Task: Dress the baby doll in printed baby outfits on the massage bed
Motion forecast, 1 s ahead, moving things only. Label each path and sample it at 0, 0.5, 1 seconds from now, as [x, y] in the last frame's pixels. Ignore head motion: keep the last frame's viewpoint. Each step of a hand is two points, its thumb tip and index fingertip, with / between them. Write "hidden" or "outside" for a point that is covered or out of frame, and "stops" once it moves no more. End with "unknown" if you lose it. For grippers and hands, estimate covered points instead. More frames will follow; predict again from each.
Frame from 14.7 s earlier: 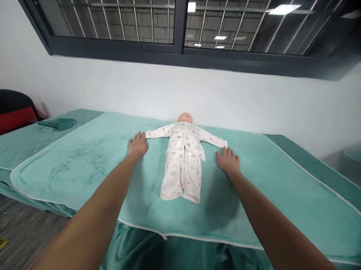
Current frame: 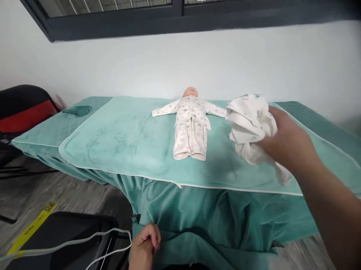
left hand: [160, 237]/[153, 246] [171, 131]/[170, 131] [183, 100]/[188, 96]

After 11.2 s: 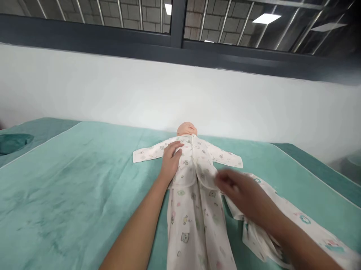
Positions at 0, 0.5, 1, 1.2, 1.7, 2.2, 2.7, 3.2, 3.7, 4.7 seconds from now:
left hand: [179, 150]/[184, 146] [186, 152]/[190, 147] [194, 153]/[198, 149] [196, 148]/[199, 147] [190, 154]/[195, 150] [194, 161]/[196, 162] [195, 164]/[197, 163] [195, 164]/[195, 164] [188, 153]/[184, 157] [172, 153]/[177, 143]
right hand: [207, 162]/[209, 166] [197, 147]/[199, 154] [201, 148]/[199, 153] [200, 147]/[198, 151] [200, 149]/[199, 144] [202, 160]/[194, 158] [202, 160]/[199, 163] [204, 161]/[198, 161] [209, 160]/[203, 162] [191, 160]/[188, 150]

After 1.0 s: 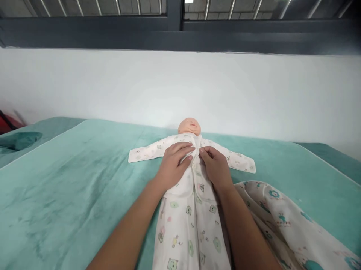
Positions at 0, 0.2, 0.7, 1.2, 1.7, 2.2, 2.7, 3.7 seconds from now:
left hand: [191, 156]/[197, 150] [195, 150]/[199, 148] [186, 156]/[193, 152] [190, 165]/[193, 166] [192, 168]/[194, 167] [192, 169]/[192, 169] [183, 156]/[178, 160] [169, 154]/[174, 143]
right hand: [200, 150]/[198, 155] [199, 148]/[198, 152] [199, 150]/[199, 145] [200, 164]/[191, 161] [200, 164]/[196, 168] [203, 165]/[195, 165] [209, 165]/[201, 167] [187, 164]/[185, 151]

